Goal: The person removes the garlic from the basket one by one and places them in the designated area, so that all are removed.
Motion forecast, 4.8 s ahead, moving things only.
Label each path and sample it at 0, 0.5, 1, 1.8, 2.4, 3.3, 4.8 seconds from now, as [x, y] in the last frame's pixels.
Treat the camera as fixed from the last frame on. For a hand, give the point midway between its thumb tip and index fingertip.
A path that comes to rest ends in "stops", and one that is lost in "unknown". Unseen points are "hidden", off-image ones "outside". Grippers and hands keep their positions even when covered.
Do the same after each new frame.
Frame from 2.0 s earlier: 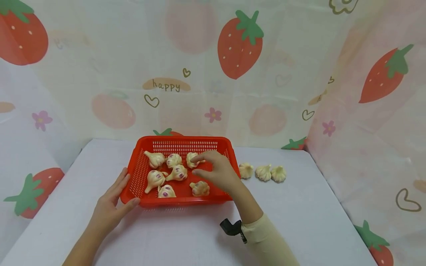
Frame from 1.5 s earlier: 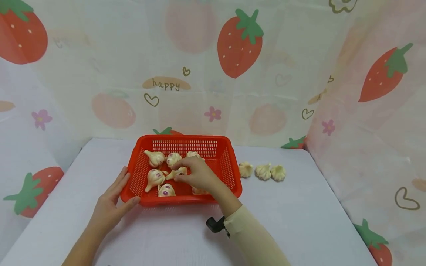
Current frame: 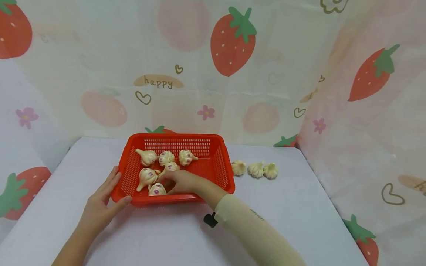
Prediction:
white garlic bulb with purple marks: [157, 191] [156, 190] [154, 190] [150, 188] [150, 185] [172, 170] [230, 164]
right hand: [161, 186] [161, 187] [162, 187] [163, 188] [160, 174] [185, 164] [238, 159]

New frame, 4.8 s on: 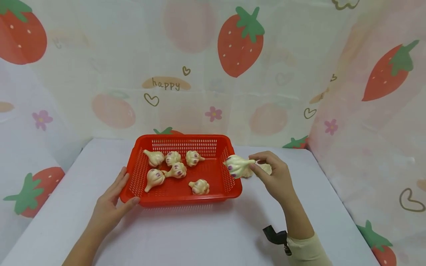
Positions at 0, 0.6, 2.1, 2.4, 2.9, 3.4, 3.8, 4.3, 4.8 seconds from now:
white garlic bulb with purple marks: [237, 166] [261, 156] [299, 165] [299, 168] [298, 173] stops
right hand: [245, 160] [268, 153] [299, 160] [298, 163] [297, 167] [297, 166] [298, 166] [300, 165] [300, 158]

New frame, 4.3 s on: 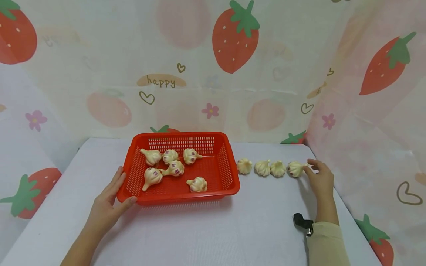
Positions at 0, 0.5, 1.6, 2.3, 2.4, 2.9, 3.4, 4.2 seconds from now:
right hand: [298, 161] [298, 154] [265, 149] [222, 158] [217, 158] [195, 160] [187, 165] [182, 168]

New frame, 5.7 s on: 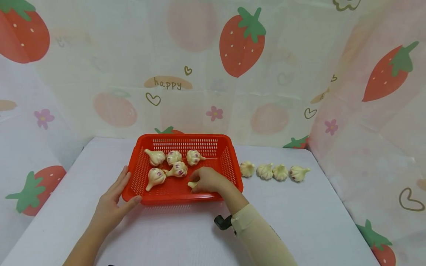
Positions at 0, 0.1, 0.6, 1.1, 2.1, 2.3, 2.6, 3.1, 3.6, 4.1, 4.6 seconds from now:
cream garlic bulb: [200, 186] [201, 186] [202, 185] [202, 181] [217, 173] [225, 171] [240, 168] [257, 167] [286, 157] [312, 156] [325, 163]
right hand: [189, 182] [189, 181] [189, 176] [189, 171] [209, 164] [222, 161] [238, 161] [259, 160] [290, 151] [314, 150] [324, 156]

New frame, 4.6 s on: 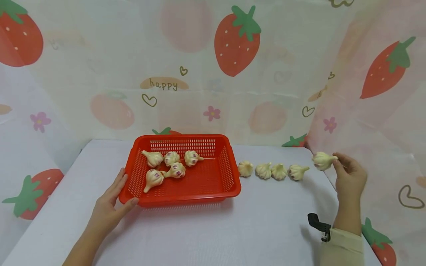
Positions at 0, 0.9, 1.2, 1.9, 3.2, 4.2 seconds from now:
cream garlic bulb: [323, 161] [313, 175] stops
right hand: [322, 154] [314, 167] [314, 168] [316, 166] [262, 151] [188, 161]

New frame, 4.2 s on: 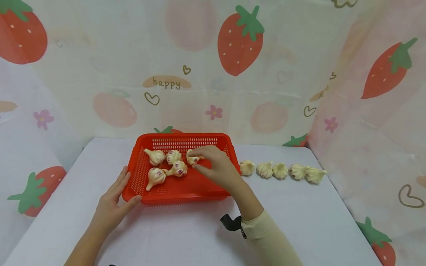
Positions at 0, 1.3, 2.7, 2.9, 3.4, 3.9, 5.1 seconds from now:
right hand: [190, 159] [149, 169] [157, 177] [154, 175] [153, 171] [152, 172] [150, 164]

